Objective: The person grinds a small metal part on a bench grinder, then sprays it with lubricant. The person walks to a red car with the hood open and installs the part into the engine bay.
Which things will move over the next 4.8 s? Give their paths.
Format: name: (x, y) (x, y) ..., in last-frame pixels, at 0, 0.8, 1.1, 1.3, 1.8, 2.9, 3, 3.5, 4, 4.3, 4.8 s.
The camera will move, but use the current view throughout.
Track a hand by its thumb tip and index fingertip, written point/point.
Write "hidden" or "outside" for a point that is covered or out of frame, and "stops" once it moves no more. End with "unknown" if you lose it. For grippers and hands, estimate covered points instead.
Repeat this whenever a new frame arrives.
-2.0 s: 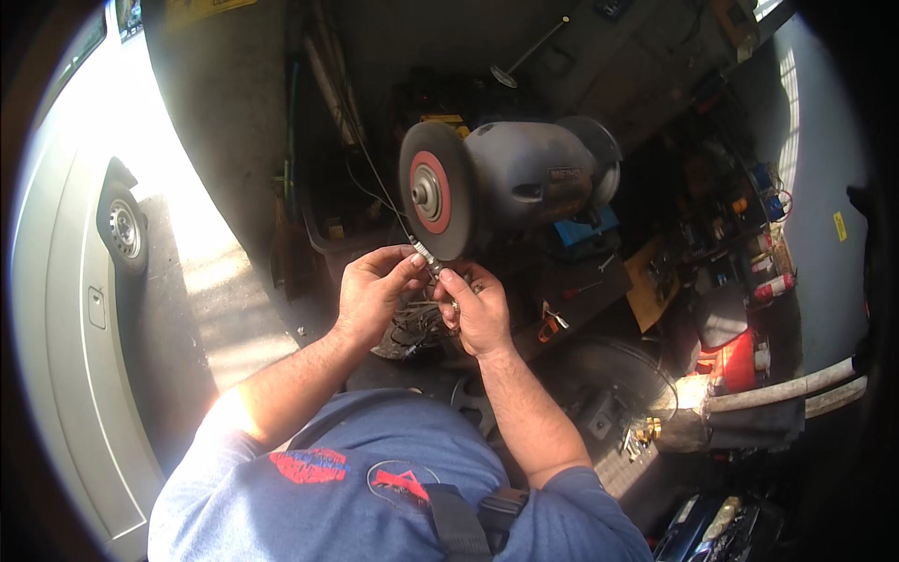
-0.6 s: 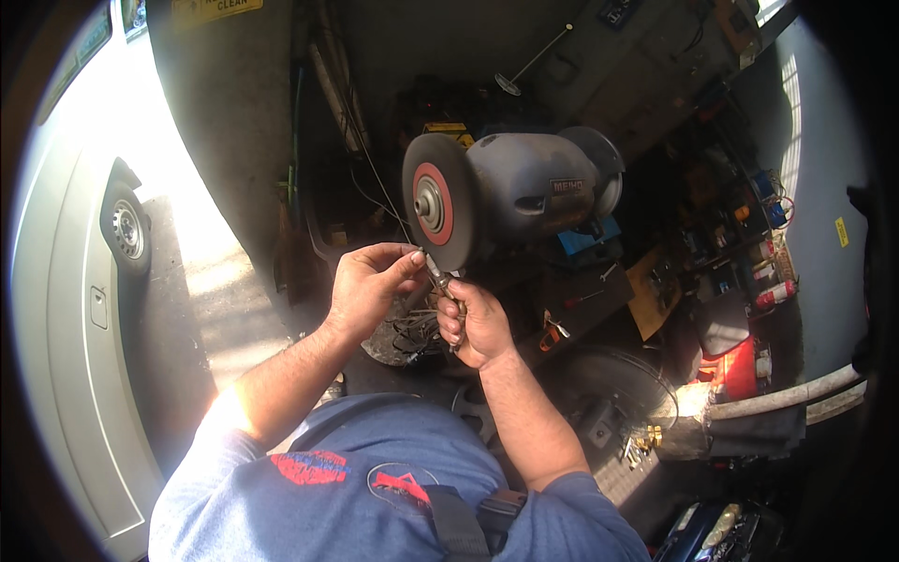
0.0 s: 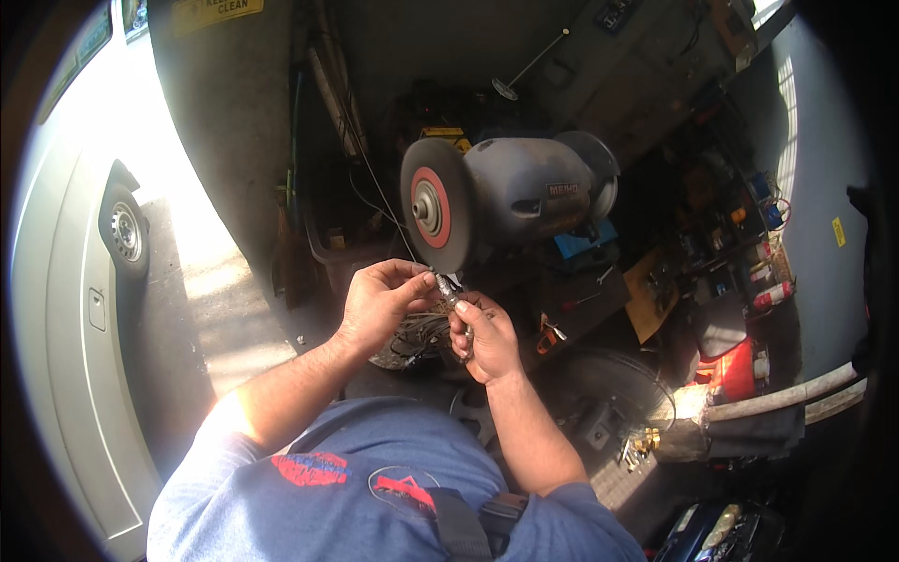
bunch of spark plugs: (452, 296) (453, 298) (452, 297) (456, 302) (449, 296) (443, 290) (440, 290) (438, 284) stops
left hand: (429, 275)/(430, 275) (425, 273)/(426, 274) (420, 267)/(422, 269) (425, 274)/(428, 276) (415, 267)/(419, 266) (425, 273)/(421, 268) (422, 273)/(419, 268) (409, 261)/(409, 259) (403, 253)/(407, 249) (409, 252)/(409, 256) (415, 248)/(404, 263)
right hand: (460, 303)/(455, 301) (446, 306)/(457, 298) (446, 301)/(457, 295) (452, 309)/(461, 301) (448, 299)/(456, 291) (452, 287)/(444, 287) (449, 291)/(445, 288) (446, 288)/(442, 283) stops

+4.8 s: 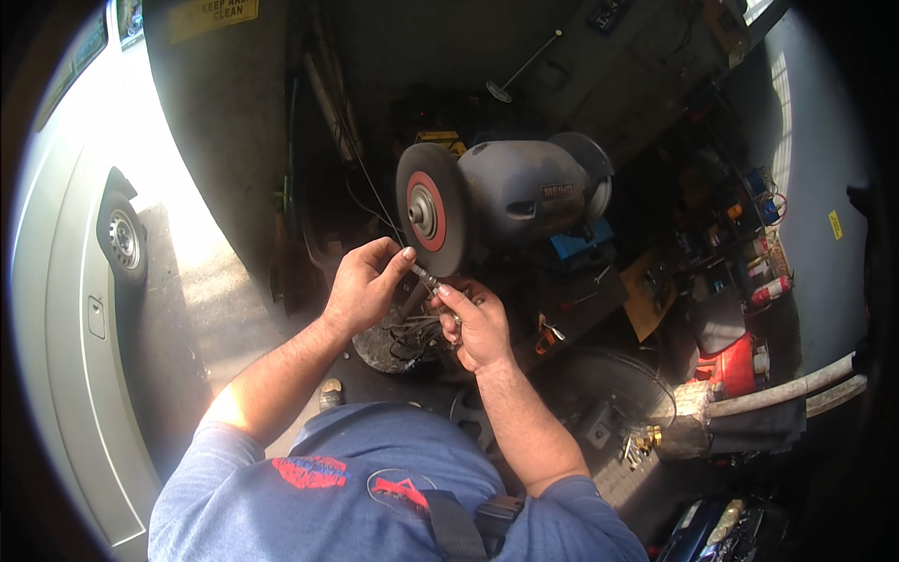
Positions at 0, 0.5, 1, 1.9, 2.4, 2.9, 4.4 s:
bunch of spark plugs: (433, 285) (436, 284) (438, 285) (436, 292) (430, 283) (436, 288) (446, 298)
left hand: (413, 252)/(402, 267) (416, 244)/(401, 280) (414, 250)/(405, 286) (424, 293)/(431, 288) (425, 282)/(422, 285) (434, 287)/(428, 290) (424, 283)/(426, 284)
right hand: (445, 286)/(442, 286) (450, 283)/(446, 287) (453, 283)/(449, 293) (438, 298)/(438, 293) (434, 289)/(433, 289) (441, 291)/(438, 292) (439, 304)/(446, 296)

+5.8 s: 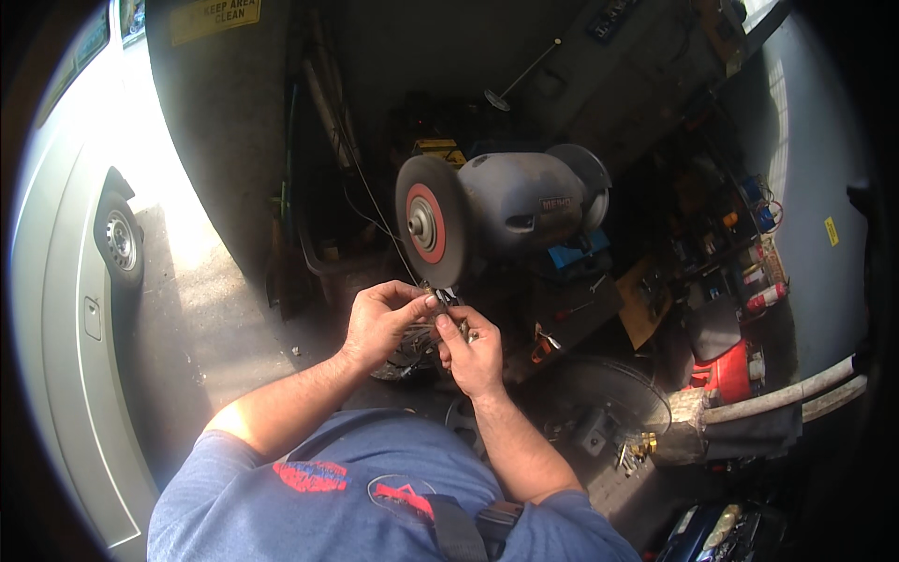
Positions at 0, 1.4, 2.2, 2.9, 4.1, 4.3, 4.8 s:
bunch of spark plugs: (445, 312) (445, 309) (449, 310) (443, 301) (453, 334) (453, 333) (438, 303)
left hand: (433, 300)/(429, 299) (433, 300)/(434, 299) (429, 297)/(432, 298) (424, 291)/(426, 292) (436, 329)/(440, 317) (436, 327)/(442, 315) (419, 299)/(425, 296)
right hand: (440, 316)/(437, 318) (452, 315)/(446, 318) (444, 315)/(450, 307) (442, 306)/(443, 307) (462, 344)/(460, 344) (462, 344)/(457, 346) (447, 310)/(447, 313)

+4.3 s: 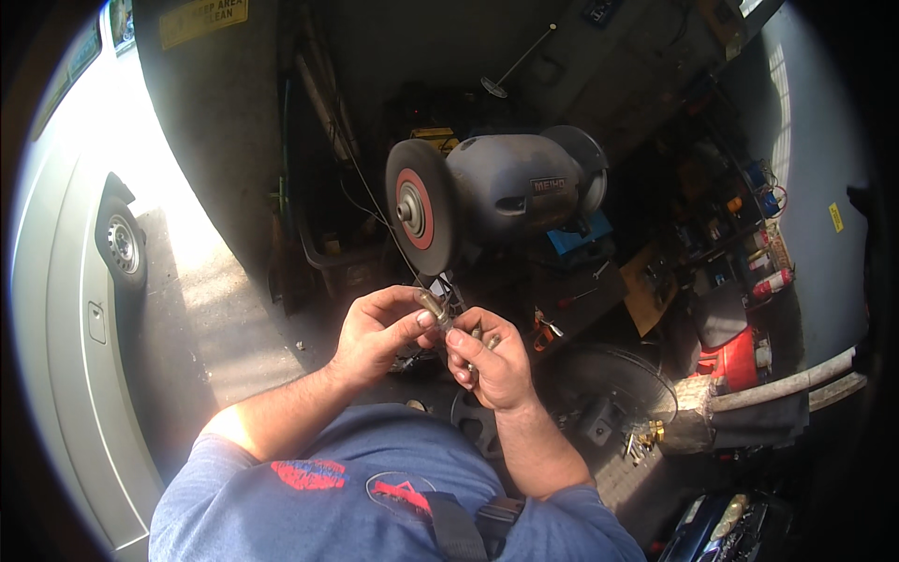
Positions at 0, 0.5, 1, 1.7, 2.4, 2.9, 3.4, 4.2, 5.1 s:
bunch of spark plugs: (445, 322) (431, 292) (432, 292) (437, 310) (438, 304) (436, 301) (389, 314) (469, 420) outside
left hand: (426, 315)/(433, 303) (411, 288)/(418, 285) (418, 284)/(416, 285) (420, 300)/(421, 298) (431, 290)/(424, 293) (437, 282)/(420, 290) (401, 321)/(395, 319) (466, 414)/(484, 431) outside
right hand: (454, 332)/(450, 335) (440, 298)/(441, 302) (442, 297)/(442, 306) (438, 318)/(440, 317) (433, 306)/(427, 307) (437, 303)/(428, 306) (481, 289)/(499, 263) (468, 429)/(478, 418) outside

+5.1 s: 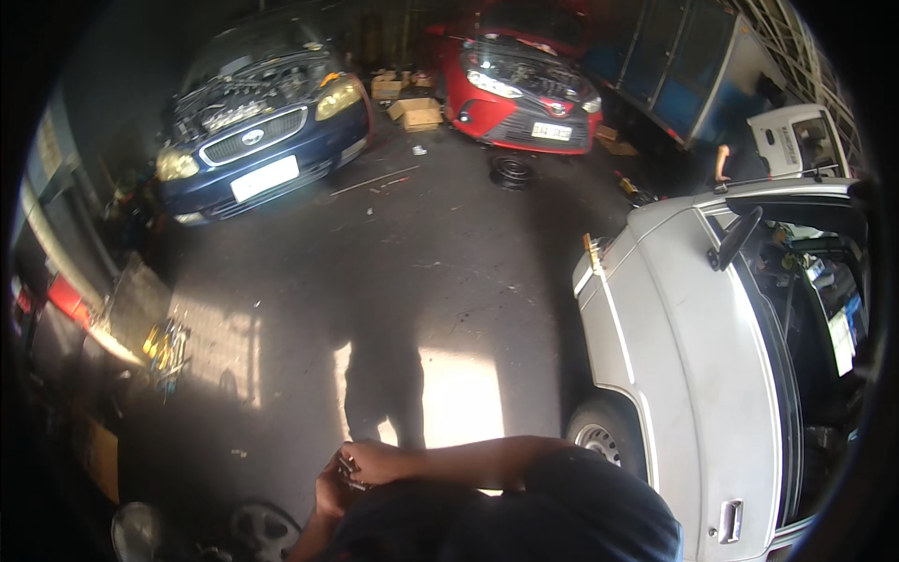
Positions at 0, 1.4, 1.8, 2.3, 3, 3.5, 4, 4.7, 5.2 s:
bunch of spark plugs: (350, 472) (482, 176) (537, 155) (581, 140) (628, 152) (626, 168) (627, 169) (631, 126) (620, 111)
aerosol spray can: hidden (649, 207) (649, 207) (649, 207) (649, 207) (649, 207) (651, 199) (661, 126) (629, 117)
left hand: (334, 458)/(351, 451) (486, 169)/(485, 171) (525, 152)/(525, 154) (584, 140)/(586, 142) (629, 151)/(631, 153) (628, 168)/(628, 170) (630, 169)/(629, 171) (630, 123)/(632, 124) (619, 108)/(621, 110)
right hand: (353, 475)/(351, 461) (564, 65)/(567, 63) (576, 89)/(579, 85) (602, 199)/(601, 204) (648, 196)/(651, 202) (652, 198)/(658, 198) (653, 195)/(657, 195) (660, 120)/(666, 116) (625, 110)/(626, 105)

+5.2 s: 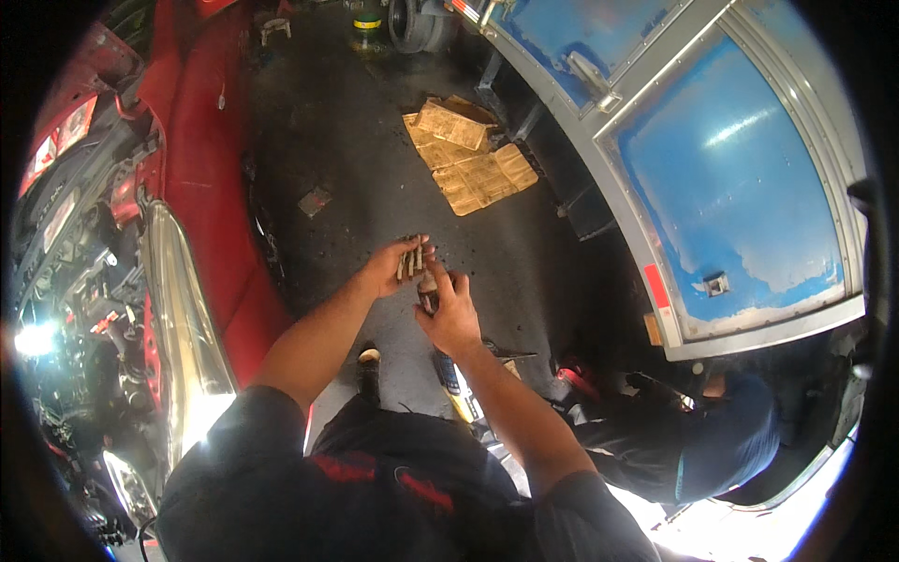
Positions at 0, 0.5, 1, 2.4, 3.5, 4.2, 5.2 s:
bunch of spark plugs: (410, 261) (400, 194) (395, 193) (386, 190) (387, 184) (385, 206) (388, 216)
aerosol spray can: (442, 344) (431, 287) (419, 281) (404, 276) (407, 267) (409, 283) (374, 293)
left hand: (413, 239)/(425, 240) (393, 169)/(409, 180) (385, 171)/(410, 178) (392, 198)/(388, 186) (392, 192)/(392, 175) (397, 177)/(403, 190) (391, 199)/(392, 204)
right hand: (420, 311)/(436, 264) (404, 250)/(414, 205) (400, 235)/(420, 194) (380, 230)/(398, 182) (385, 217)/(412, 174) (389, 236)/(410, 194) (357, 254)/(388, 213)

